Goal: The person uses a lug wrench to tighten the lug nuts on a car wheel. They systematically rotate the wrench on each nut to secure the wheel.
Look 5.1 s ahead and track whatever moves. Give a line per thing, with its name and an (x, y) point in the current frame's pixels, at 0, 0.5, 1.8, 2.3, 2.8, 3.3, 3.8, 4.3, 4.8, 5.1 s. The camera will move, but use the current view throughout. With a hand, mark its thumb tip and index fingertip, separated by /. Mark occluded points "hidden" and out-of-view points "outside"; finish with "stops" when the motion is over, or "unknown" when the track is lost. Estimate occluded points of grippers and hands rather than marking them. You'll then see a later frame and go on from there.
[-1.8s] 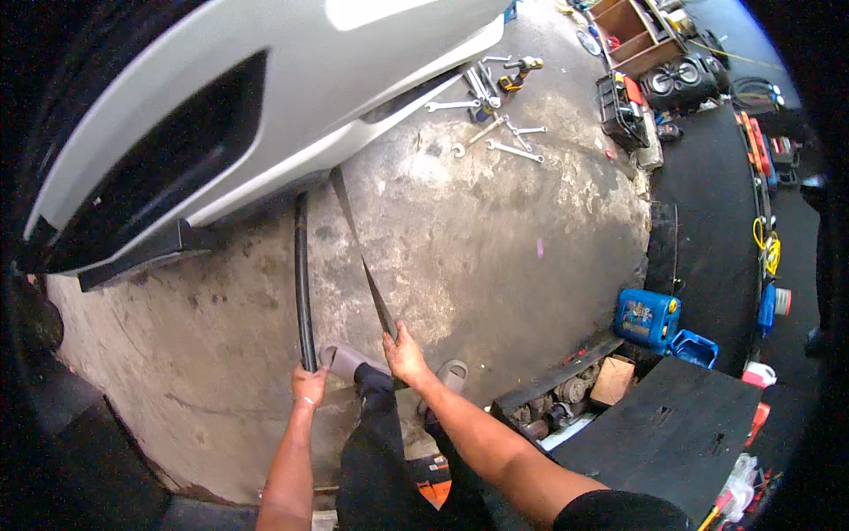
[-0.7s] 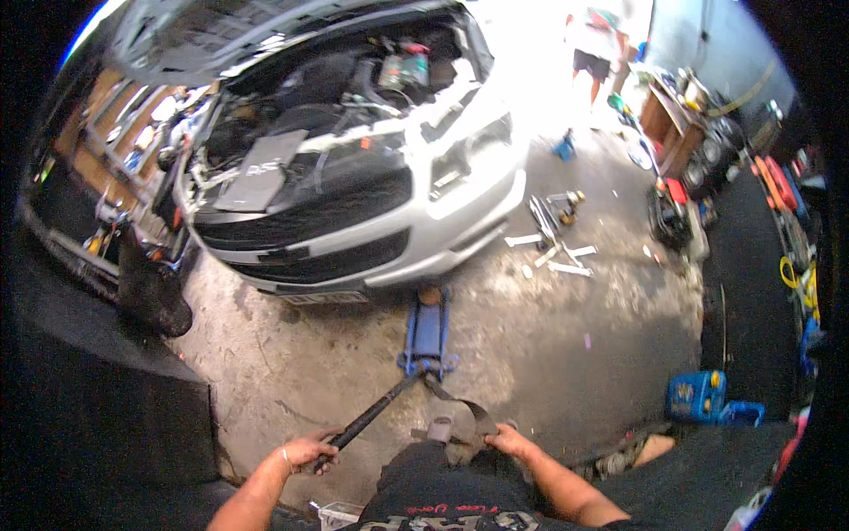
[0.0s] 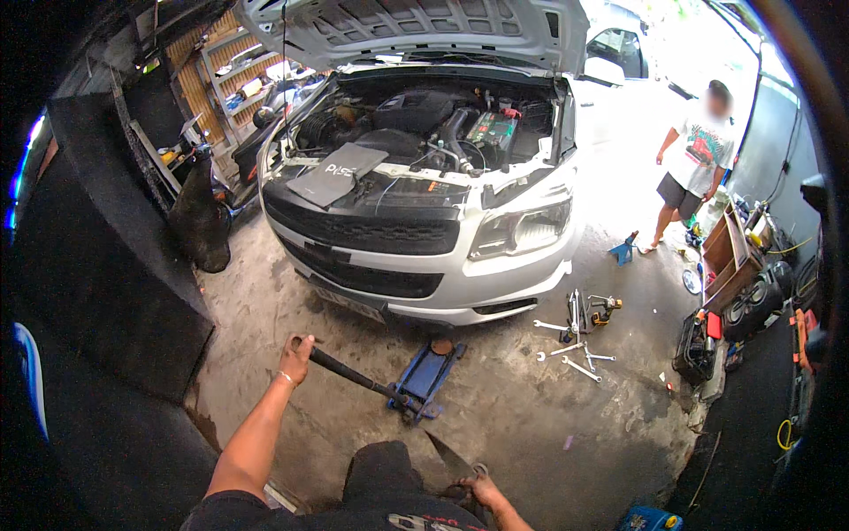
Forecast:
blue floor jack with black handle: (424, 378) (433, 388) (477, 420) stops
black rubber drive belt: (454, 459) (475, 479) (551, 443) stops
flat grey plastic bag with lettering: (337, 174) (337, 174) (339, 174) (324, 146) (468, 364) (464, 430) (508, 421) stops
left hand: (316, 341)/(314, 342) (405, 431)/(398, 425) (341, 206)/(330, 193) (293, 147)/(283, 148) (460, 386)/(467, 376) (487, 435)/(485, 421) (633, 379)/(625, 372) (665, 405)/(653, 404) (620, 374)/(605, 382) (624, 296)/(613, 303)
right hand: (463, 483)/(461, 485) (496, 516)/(496, 516) (562, 494)/(582, 506) outside outside (623, 530)/(627, 526) outside (736, 445)/(733, 446) (720, 304)/(717, 300) (706, 287)/(704, 288)

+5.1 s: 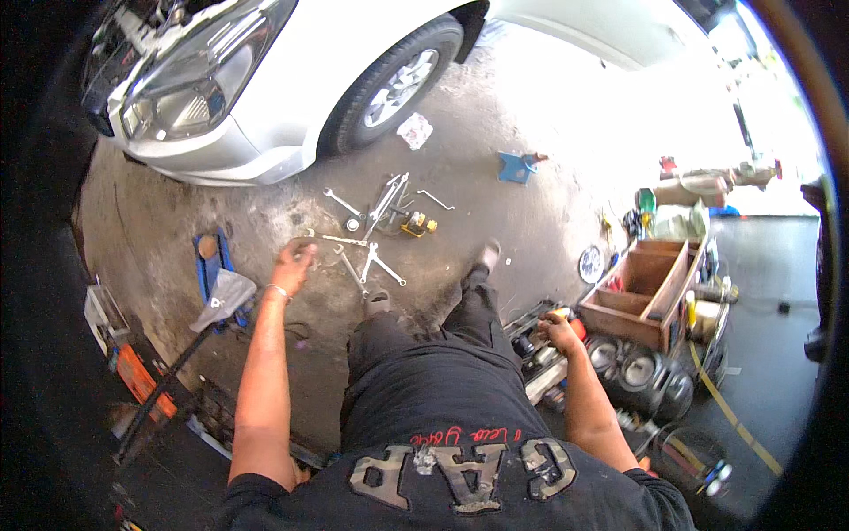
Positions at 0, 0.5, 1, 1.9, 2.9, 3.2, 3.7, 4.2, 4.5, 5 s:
long chrome breaker bar (lug wrench): (385, 204) (385, 204) (385, 199) (677, 82) (725, 209) (731, 230) (730, 249) (723, 217) (688, 203) (583, 110)
dark deep socket: hidden hidden hidden (413, 289) (697, 207) (699, 230) (704, 253) (718, 200) (680, 160) (499, 116)
left hand: (313, 249)/(309, 245) (386, 241)/(379, 257) (388, 199)/(380, 205) (422, 278)/(405, 281) (702, 205)/(690, 200) (704, 232)/(695, 221) (710, 253)/(704, 242) (690, 235)/(679, 201) (693, 199)/(679, 198) (506, 103)/(507, 107)
right hand: (538, 325)/(538, 321) (506, 166)/(500, 159) (410, 178)/(398, 174) (668, 64)/(656, 56) (713, 215)/(698, 203) (721, 220)/(698, 209) (718, 237)/(700, 233) (737, 212)/(709, 180) (684, 187)/(672, 140) (610, 130)/(604, 122)

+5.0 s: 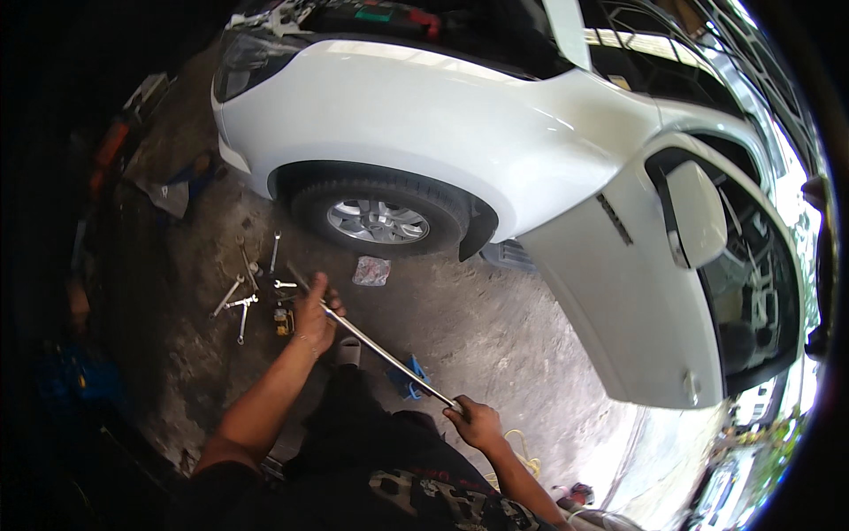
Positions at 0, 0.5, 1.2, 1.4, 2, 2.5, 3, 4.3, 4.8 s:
long chrome breaker bar (lug wrench): (385, 354) (455, 310) (410, 231) (414, 225) (428, 237) (417, 240) (406, 247) (419, 237) (416, 243)
dark deep socket: (300, 276) (391, 277) (378, 218) (378, 219) (380, 220) (371, 220) stops
left hand: (317, 273)/(326, 282) (397, 281)/(396, 286) (375, 220)/(380, 222) (375, 220)/(380, 223) (382, 222)/(376, 229) (363, 221)/(375, 227) (362, 220)/(364, 225) (368, 220)/(378, 228) (366, 221)/(370, 227)
right hand: (446, 415)/(455, 404) (504, 325)/(505, 323) (448, 234)/(447, 233) (457, 217)/(460, 224) (480, 252)/(486, 250) (449, 252)/(454, 250) (435, 266)/(436, 264) (454, 247)/(464, 244) (449, 258)/(457, 259)

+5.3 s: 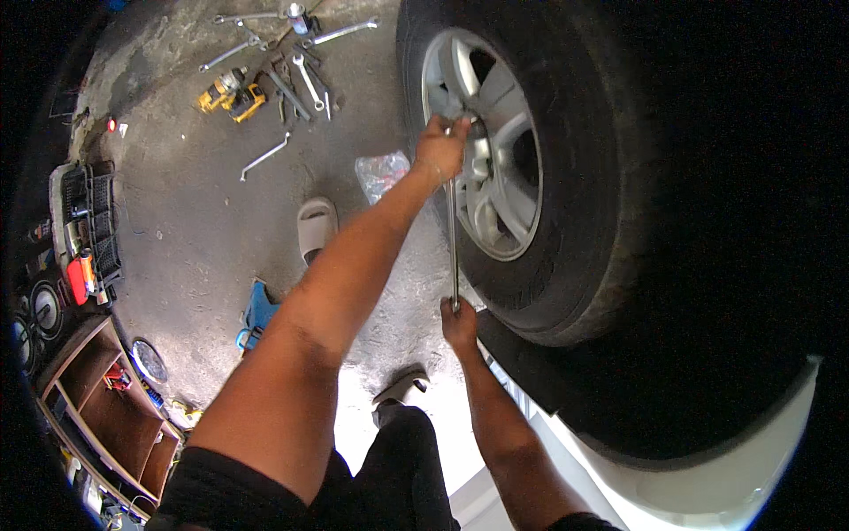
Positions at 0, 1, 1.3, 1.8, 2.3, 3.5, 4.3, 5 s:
long chrome breaker bar (lug wrench): (454, 228) (500, 270) (483, 241) (475, 244) (465, 233) (498, 271) (477, 254) (471, 249)
dark deep socket: (474, 129) (475, 146) (474, 147) (476, 145) (477, 137) (476, 141) (469, 155) (473, 152)
left hand: (465, 119)/(452, 132) (470, 134)/(468, 160) (468, 129)/(469, 161) (467, 131)/(459, 153) (472, 125)/(459, 143) (467, 129)/(468, 154) (466, 139)/(465, 163) (476, 143)/(463, 171)
right hand: (442, 300)/(446, 309) (513, 353)/(511, 354) (493, 319)/(515, 319) (479, 316)/(490, 317) (463, 300)/(471, 303) (517, 355)/(499, 330) (487, 343)/(505, 355) (479, 331)/(486, 321)

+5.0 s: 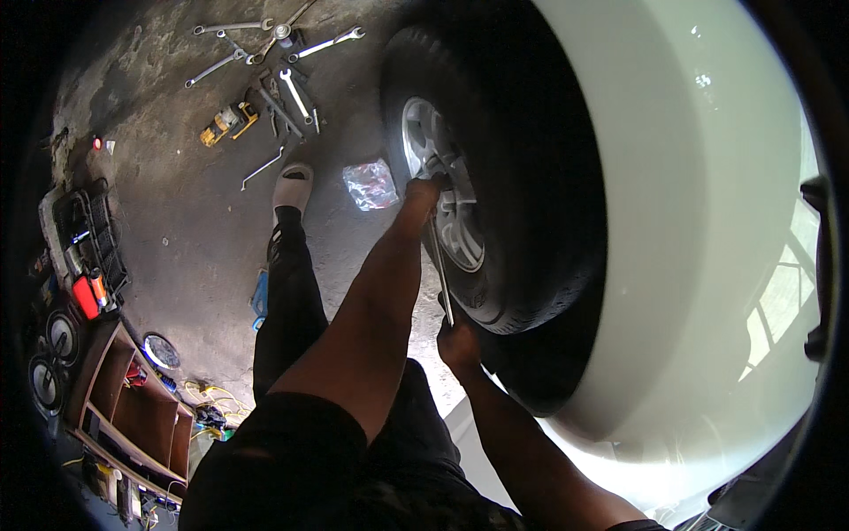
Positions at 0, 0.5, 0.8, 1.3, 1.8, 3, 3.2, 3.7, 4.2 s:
long chrome breaker bar (lug wrench): (439, 263) (435, 255) (436, 251) (437, 251) (435, 244) (431, 233) (432, 232) (460, 236) (484, 240)
dark deep socket: (443, 182) (444, 175) (445, 172) (449, 175) (445, 176) (449, 172) (450, 172) (480, 158) (509, 165)
left hand: (446, 175)/(435, 197) (442, 167)/(426, 181) (445, 169)/(435, 178) (444, 166)/(439, 181) (441, 165)/(436, 182) (441, 163)/(433, 172) (443, 164)/(434, 172) (273, 262)/(258, 247) (277, 333)/(271, 317)
right hand: (444, 321)/(449, 312) (435, 307)/(436, 305) (437, 307)/(435, 305) (437, 293)/(441, 298) (438, 293)/(439, 287) (428, 276)/(431, 269) (428, 272)/(432, 264) (445, 264)/(449, 260) (460, 275)/(465, 276)

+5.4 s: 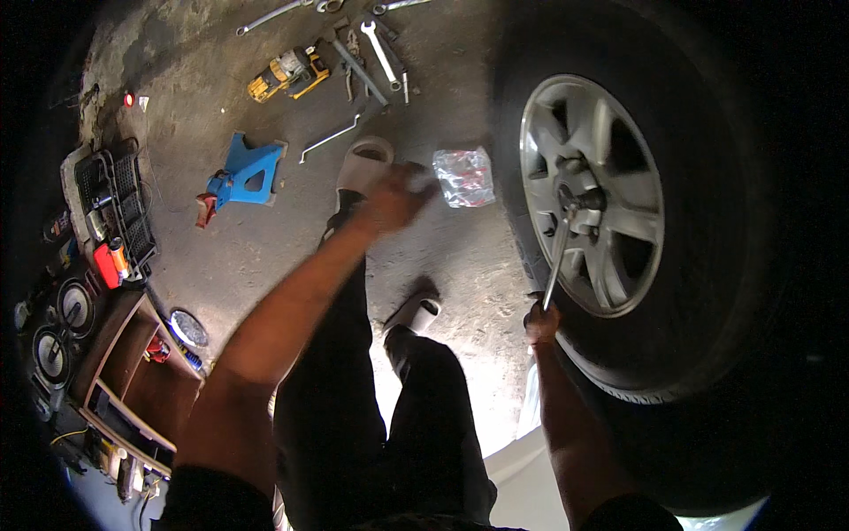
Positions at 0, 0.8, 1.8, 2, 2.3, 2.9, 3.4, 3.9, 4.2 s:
long chrome breaker bar (lug wrench): (554, 265) (544, 252) (542, 234) (544, 246) (548, 285) (581, 328) (576, 317) (570, 305) (564, 312)
left hand: (436, 184)/(418, 171) (586, 174)/(570, 176) (596, 187)/(584, 168) (590, 188)/(581, 167) (587, 182)/(579, 177) (603, 182)/(595, 190) (601, 190)/(593, 190) (595, 193)/(584, 193) (597, 191)/(589, 197)
right hand: (537, 306)/(534, 298) (524, 288)/(530, 281) (520, 254)/(522, 250) (521, 268)/(523, 268) (524, 323)/(529, 311) (555, 407)/(573, 379) (548, 390)/(559, 383) (533, 395)/(544, 396) (531, 393)/(540, 392)

